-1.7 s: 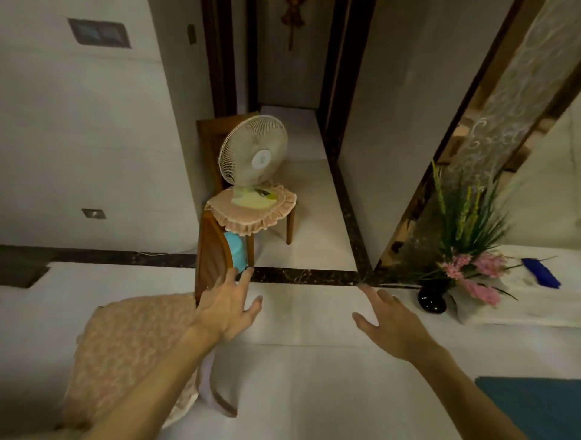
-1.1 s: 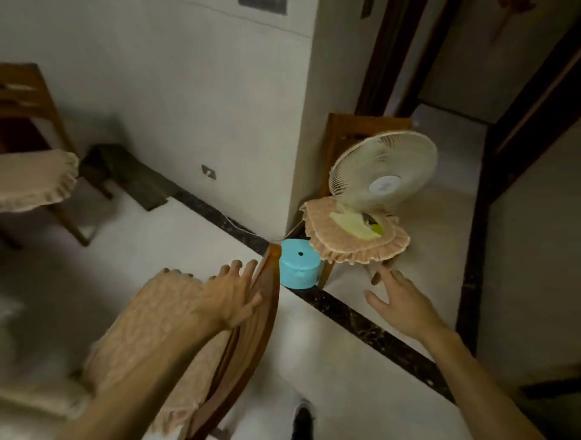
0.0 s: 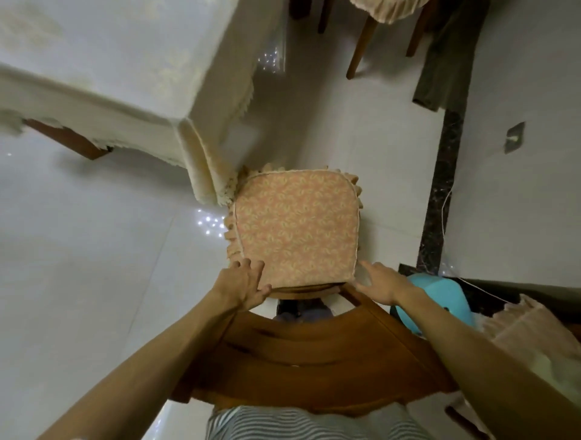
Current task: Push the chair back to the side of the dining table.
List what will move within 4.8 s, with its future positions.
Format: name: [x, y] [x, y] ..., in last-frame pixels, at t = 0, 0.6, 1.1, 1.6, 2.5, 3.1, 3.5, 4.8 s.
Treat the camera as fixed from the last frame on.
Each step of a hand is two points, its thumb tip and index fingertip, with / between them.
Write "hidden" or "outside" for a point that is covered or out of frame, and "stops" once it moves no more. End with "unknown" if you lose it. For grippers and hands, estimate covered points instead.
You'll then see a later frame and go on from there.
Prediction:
wooden chair with peach cushion: [298, 277] [303, 279] [303, 278] [315, 237] [324, 128] [310, 104] [301, 85] [276, 51]
left hand: [271, 283]/[258, 264] [276, 329]/[256, 310] [278, 326]/[256, 309] [288, 275]/[267, 260] [310, 140]/[289, 149] [282, 95]/[261, 116] [277, 79]/[258, 108] [248, 48]/[240, 67]
right hand: [349, 281]/[355, 258] [340, 323]/[351, 304] [345, 323]/[355, 302] [358, 277]/[368, 260] [371, 118]/[376, 119] [326, 59]/[325, 62] [301, 33]/[294, 38] [275, 10]/[267, 16]

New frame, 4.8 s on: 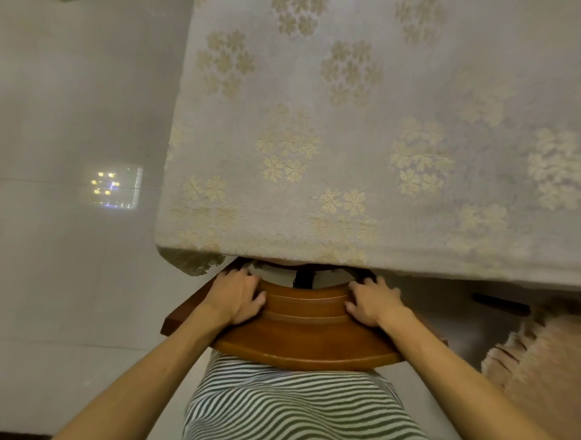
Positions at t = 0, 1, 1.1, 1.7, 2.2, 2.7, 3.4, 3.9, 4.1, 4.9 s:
wooden chair with peach cushion: [304, 308] [358, 274] stops
left hand: [266, 289]/[258, 277] [314, 298]/[314, 256] [342, 310]/[345, 262] outside outside outside outside outside outside outside
right hand: [345, 302]/[351, 285] [415, 320]/[438, 289] [460, 353]/[493, 322] outside outside outside outside outside outside outside

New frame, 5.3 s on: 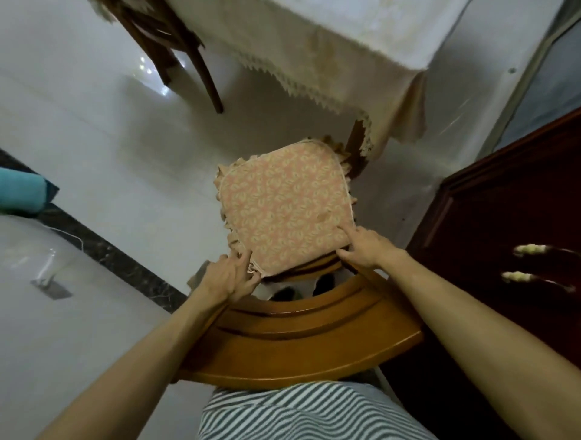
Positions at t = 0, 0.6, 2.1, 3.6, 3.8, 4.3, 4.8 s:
wooden chair with peach cushion: [298, 259] [305, 260] [283, 204] [273, 140] [272, 135] [274, 135] [279, 110]
left hand: [262, 270]/[249, 251] [263, 305]/[249, 284] [228, 239]/[214, 226] [235, 57]/[237, 59] [238, 53]/[241, 57] [244, 50]/[243, 51] outside/[253, 6]
right hand: [335, 251]/[336, 223] [337, 291]/[347, 267] [295, 236]/[318, 220] [289, 91]/[313, 107] [292, 86]/[319, 102] [298, 83]/[325, 97] [309, 33]/[320, 33]

